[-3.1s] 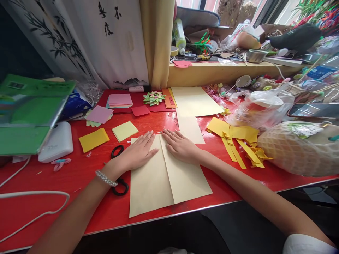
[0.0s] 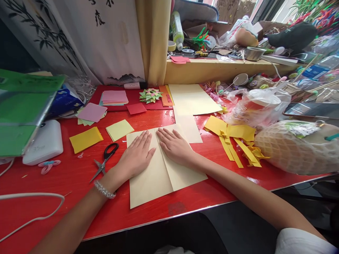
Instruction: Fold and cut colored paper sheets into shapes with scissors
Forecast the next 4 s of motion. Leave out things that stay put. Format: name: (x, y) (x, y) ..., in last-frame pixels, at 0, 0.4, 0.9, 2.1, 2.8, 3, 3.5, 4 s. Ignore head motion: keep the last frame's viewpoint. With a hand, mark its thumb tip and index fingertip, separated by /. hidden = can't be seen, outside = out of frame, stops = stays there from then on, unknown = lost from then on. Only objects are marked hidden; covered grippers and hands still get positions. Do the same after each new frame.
pale yellow paper half with diagonal crease: (148, 175) (152, 176) (153, 176) (146, 166) (148, 170) (148, 170) (149, 170) (149, 163)
pale yellow paper half: (182, 165) (184, 164) (184, 164) (179, 160) (178, 159) (179, 159) (179, 159) (177, 149)

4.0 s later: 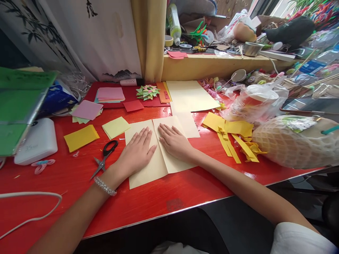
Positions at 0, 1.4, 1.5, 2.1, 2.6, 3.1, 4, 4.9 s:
pale yellow paper half with diagonal crease: (147, 161) (147, 160) (147, 160) (149, 143) (148, 144) (148, 145) (146, 136) (146, 137)
pale yellow paper half: (175, 146) (175, 144) (175, 144) (173, 135) (174, 136) (175, 136) (172, 131) (173, 131)

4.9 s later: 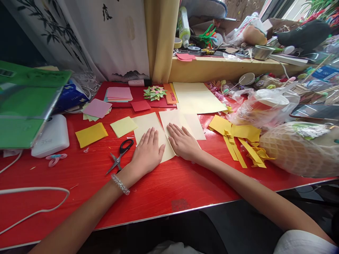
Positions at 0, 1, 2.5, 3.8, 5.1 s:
pale yellow paper half with diagonal crease: (152, 137) (147, 130) stops
pale yellow paper half: (179, 132) (173, 126) (174, 125) (174, 126) (176, 127)

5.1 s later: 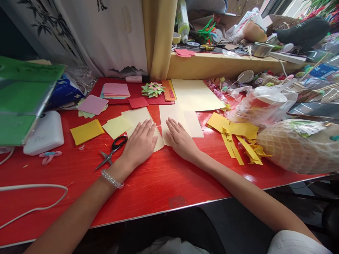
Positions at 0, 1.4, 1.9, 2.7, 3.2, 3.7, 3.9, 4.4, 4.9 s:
pale yellow paper half with diagonal crease: (142, 128) hidden (141, 128) (153, 145) (166, 154) (181, 163) (181, 163) (149, 195) (145, 192)
pale yellow paper half: (174, 124) hidden (178, 124) (183, 123) (184, 105) (154, 152) (154, 157) (153, 163) (165, 163)

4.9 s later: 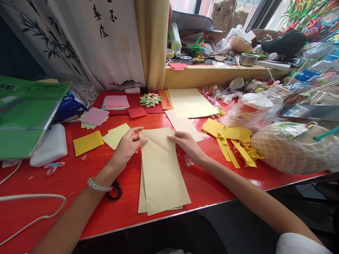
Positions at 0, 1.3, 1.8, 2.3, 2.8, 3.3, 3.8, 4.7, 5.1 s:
pale yellow paper half with diagonal crease: (143, 198) (146, 191) (146, 192) (147, 196) (153, 207) hidden hidden hidden hidden
pale yellow paper half: (163, 169) (162, 170) (162, 170) (164, 172) (167, 181) (153, 137) (153, 132) stops
left hand: (149, 138)/(146, 129) (148, 136)/(146, 137) (148, 136)/(146, 137) (149, 137)/(145, 140) (156, 142)/(155, 142) (130, 126)/(128, 124) stops
right hand: (169, 135)/(170, 142) (173, 132)/(170, 139) (173, 133)/(170, 140) (173, 133)/(170, 140) (168, 139)/(167, 146) (175, 136)/(175, 139) (179, 128)/(177, 129) (180, 126)/(177, 129) (183, 123)/(179, 125)

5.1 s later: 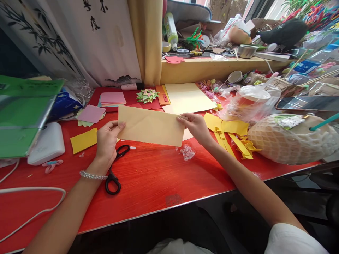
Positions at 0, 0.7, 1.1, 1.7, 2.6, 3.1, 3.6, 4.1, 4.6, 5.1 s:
pale yellow paper half with diagonal crease: hidden (150, 130) (159, 146) (159, 163) (159, 162) (155, 164) (157, 156) (151, 173) (154, 175) (153, 179)
cream rectangular paper strip: (172, 111) (172, 111) (172, 111) (172, 111) (179, 122) (181, 117) (177, 124) (162, 157) (161, 157) (157, 158)
left hand: (127, 123)/(125, 122) (144, 129)/(145, 127) (147, 138)/(151, 134) (145, 134)/(146, 133) (142, 132)/(140, 136) (139, 134)/(136, 139) (135, 133)/(134, 133) stops
right hand: (179, 118)/(176, 120) (156, 161)/(150, 157) (173, 119)/(164, 127) (164, 135)/(167, 140) (184, 121)/(190, 117) (185, 122)/(190, 121) (185, 121)/(186, 125) (173, 151)/(170, 152) (172, 150)/(168, 149) (166, 151)/(164, 145)

